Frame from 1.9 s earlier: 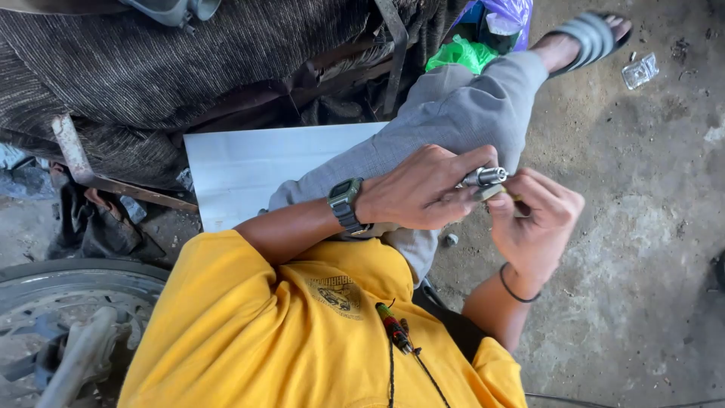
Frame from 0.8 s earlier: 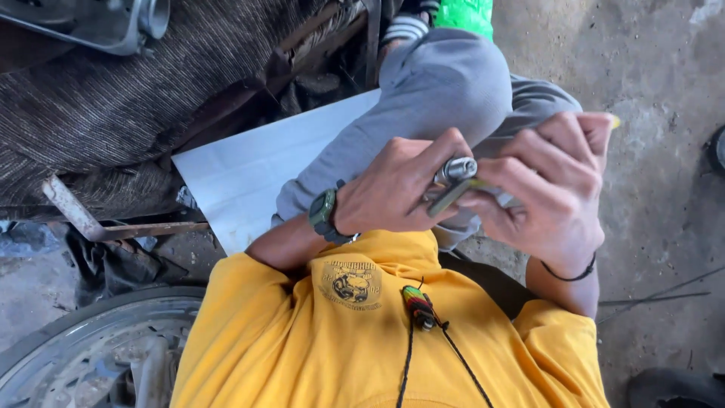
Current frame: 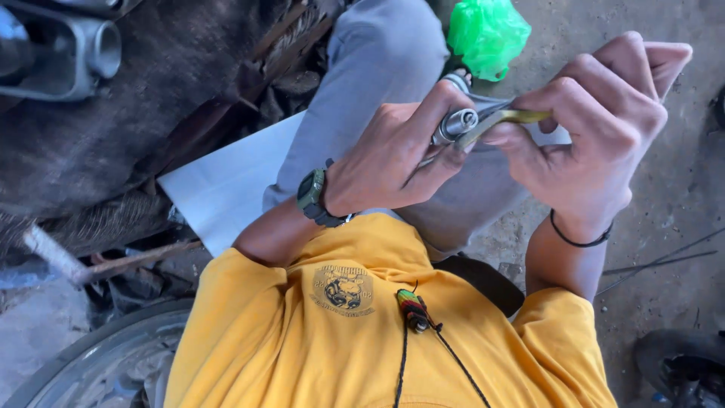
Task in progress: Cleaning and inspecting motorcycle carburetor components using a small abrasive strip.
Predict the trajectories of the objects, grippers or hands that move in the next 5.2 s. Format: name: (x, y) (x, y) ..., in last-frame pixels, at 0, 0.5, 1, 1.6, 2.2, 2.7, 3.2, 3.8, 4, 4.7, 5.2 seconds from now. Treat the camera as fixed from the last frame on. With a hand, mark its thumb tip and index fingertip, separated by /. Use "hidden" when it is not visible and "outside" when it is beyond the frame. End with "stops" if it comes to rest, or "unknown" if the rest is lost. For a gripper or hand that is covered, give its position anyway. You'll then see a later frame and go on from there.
metal spark plug: (453, 126) (509, 4) outside outside outside outside outside outside outside outside outside
small yellow-handled wire brush: (532, 116) (576, 14) outside (605, 1) (591, 5) (585, 2) (589, 1) (584, 10) (595, 2) (586, 12) (597, 7)
left hand: (468, 151)/(465, 126) (529, 19)/(518, 13) outside outside outside/(530, 3) outside/(528, 2) outside/(537, 3) (554, 7)/(536, 14) (547, 6)/(537, 9) (561, 1)/(539, 19) (557, 3)/(540, 16)
right hand: (487, 141)/(530, 117) (527, 24)/(556, 34) outside/(569, 22) outside/(585, 26) outside/(565, 26) outside/(561, 27) outside/(566, 28) (555, 1)/(562, 33) outside/(569, 27) (550, 4)/(564, 35) outside/(572, 31)

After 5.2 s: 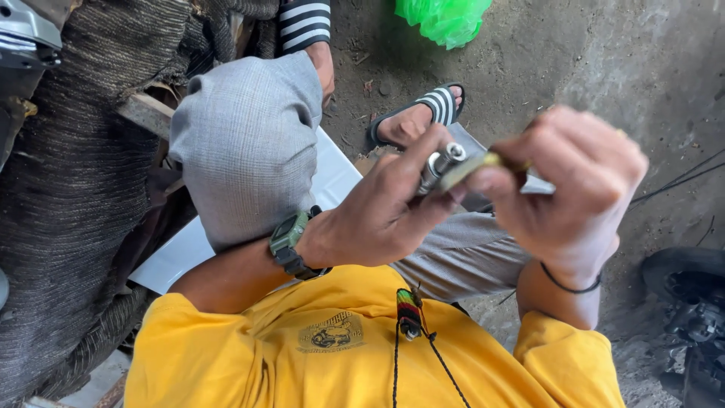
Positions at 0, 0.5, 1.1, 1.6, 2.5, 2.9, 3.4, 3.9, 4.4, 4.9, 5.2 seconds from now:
metal spark plug: (442, 163) (439, 158) (443, 157) (443, 167) (443, 176) (448, 172) (448, 169) (451, 171) (453, 175) (454, 177) (444, 185)
small yellow-handled wire brush: (520, 165) (522, 156) (518, 161) (508, 177) (526, 170) (505, 185) (512, 178) (503, 184) (507, 190) stops
left hand: (464, 193)/(453, 182) (462, 186)/(445, 177) (466, 185)/(450, 177) (464, 200)/(448, 185) (470, 199)/(454, 189) (469, 208)/(455, 186) (471, 198)/(445, 192) (470, 202)/(448, 190) (472, 210)/(461, 180) (471, 213)/(470, 176) (466, 219)/(454, 205)
right hand: (477, 183)/(501, 164) (480, 166)/(509, 157) (473, 174)/(504, 164) (458, 194)/(495, 176) (480, 181)/(506, 166) (453, 197)/(489, 181) (467, 192)/(498, 177) (456, 191)/(485, 181) (458, 199)/(490, 182) stops

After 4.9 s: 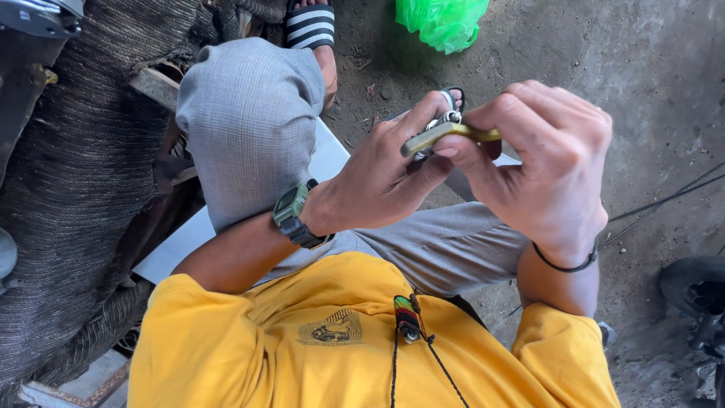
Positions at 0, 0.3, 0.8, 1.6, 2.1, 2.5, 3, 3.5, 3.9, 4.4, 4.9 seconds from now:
metal spark plug: (442, 121) (431, 125) (415, 128) (423, 128) (421, 124) (425, 124) (428, 120) (424, 121) (424, 116) (432, 110) (423, 111)
small yellow-handled wire brush: (491, 135) (493, 131) (466, 145) (484, 138) (472, 138) (477, 134) stops
left hand: (458, 152)/(458, 124) (451, 150)/(442, 150) (434, 159)/(428, 139) (444, 159)/(432, 145) (442, 157)/(430, 144) (444, 155)/(438, 141) (446, 149)/(435, 141) (439, 149)/(434, 138) (440, 143)/(431, 130) (437, 141)/(446, 86) (424, 142)/(424, 125)
right hand: (441, 139)/(479, 134) (440, 135)/(481, 131) (416, 150)/(456, 140) (428, 145)/(470, 138) (421, 137)/(459, 139) (430, 135)/(465, 136) (436, 132)/(469, 133) (430, 134)/(464, 132) (429, 126)/(467, 133) (428, 119)/(469, 130) (431, 124)/(468, 131)

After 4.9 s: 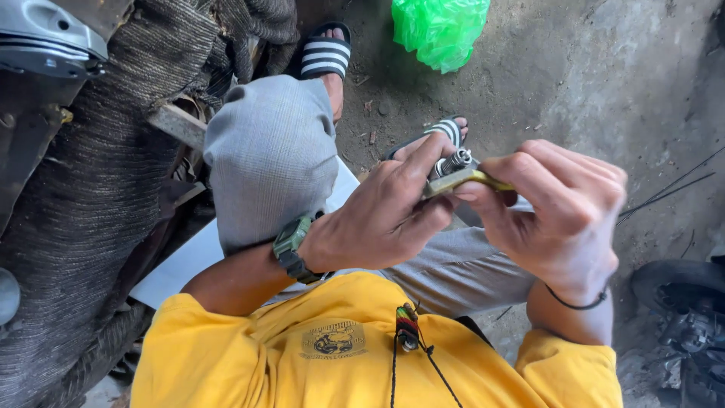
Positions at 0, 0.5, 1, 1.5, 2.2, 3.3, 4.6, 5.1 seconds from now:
metal spark plug: (451, 164) (437, 164) (436, 160) (446, 167) (443, 168) (445, 160) (452, 170) (450, 163)
small yellow-handled wire brush: (503, 185) (497, 187) (529, 139) (506, 183) (516, 200) (509, 168) (518, 180) (509, 170)
left hand: (452, 194)/(452, 177) (449, 184)/(443, 174) (450, 178)/(449, 173) (467, 189)/(467, 163) (459, 186)/(463, 162) (454, 188)/(454, 174) (473, 196)/(448, 186) (467, 189)/(450, 186)
right hand: (461, 179)/(491, 182) (462, 194)/(491, 187) (502, 141)/(521, 156) (466, 195)/(492, 188) (487, 211)/(499, 197) (471, 171)/(498, 168) (475, 188)/(502, 180) (464, 168)/(496, 169)

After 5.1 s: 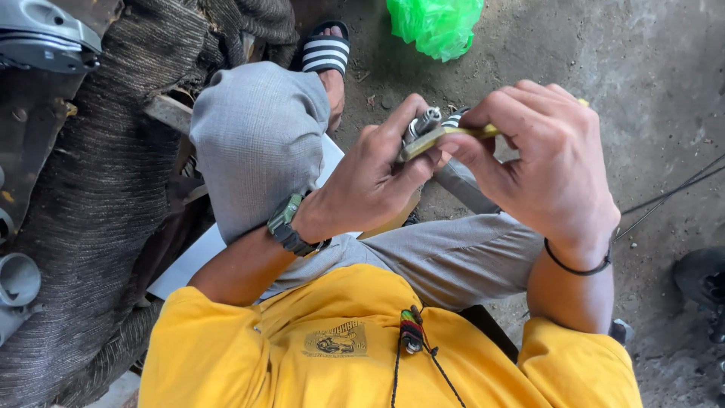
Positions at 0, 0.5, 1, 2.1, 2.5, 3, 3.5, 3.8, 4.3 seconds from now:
metal spark plug: (420, 125) (428, 139) (451, 140) (442, 130) (436, 129) (432, 130) (433, 148) (436, 142) (426, 162)
small yellow-handled wire brush: (487, 131) (483, 152) (471, 149) (495, 139) (489, 131) (499, 131) (507, 131) (517, 117) (496, 145)
left hand: (440, 150)/(423, 149) (451, 169)/(436, 147) (451, 174)/(467, 157) (456, 158)/(439, 144) (448, 156)/(441, 147) (444, 156)/(438, 147) (457, 169)/(444, 136) (443, 162)/(437, 115) (459, 168)/(443, 152)
right hand: (439, 132)/(475, 133) (437, 159)/(469, 156) (421, 160)/(448, 135) (454, 158)/(489, 144) (447, 129)/(480, 143) (460, 132)/(494, 140) (459, 136)/(492, 137) (473, 108)/(512, 126) (452, 143)/(492, 151)

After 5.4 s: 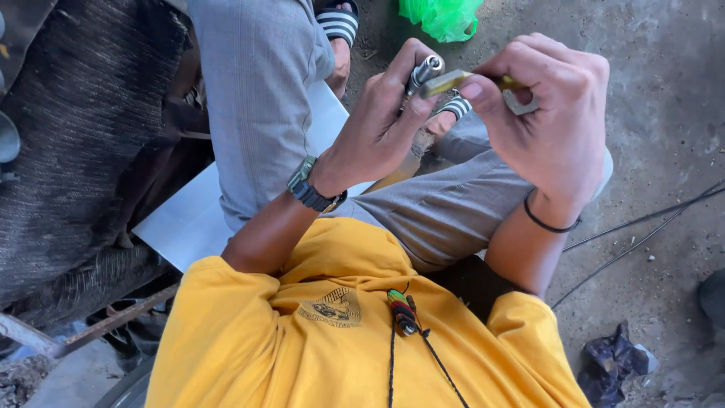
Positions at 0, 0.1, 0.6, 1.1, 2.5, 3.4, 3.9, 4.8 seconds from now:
metal spark plug: (420, 76) (422, 92) (407, 96) (396, 98) (375, 97) (373, 102) (377, 113) (390, 99)
small yellow-handled wire brush: (504, 82) (500, 85) (503, 86) (467, 101) (458, 80) (471, 71) (459, 83) (456, 84)
left hand: (431, 86)/(434, 87) (444, 106)/(445, 100) (424, 113)/(426, 94) (419, 116)/(412, 104) (400, 113)/(394, 105) (395, 110)/(395, 109) (403, 117)/(399, 116) (409, 108)/(418, 78)
right hand: (459, 75)/(482, 95) (456, 81)/(483, 96) (452, 81)/(479, 95) (418, 98)/(452, 109) (405, 89)/(441, 84) (421, 69)/(452, 79) (411, 92)/(443, 92) (405, 83)/(438, 90)

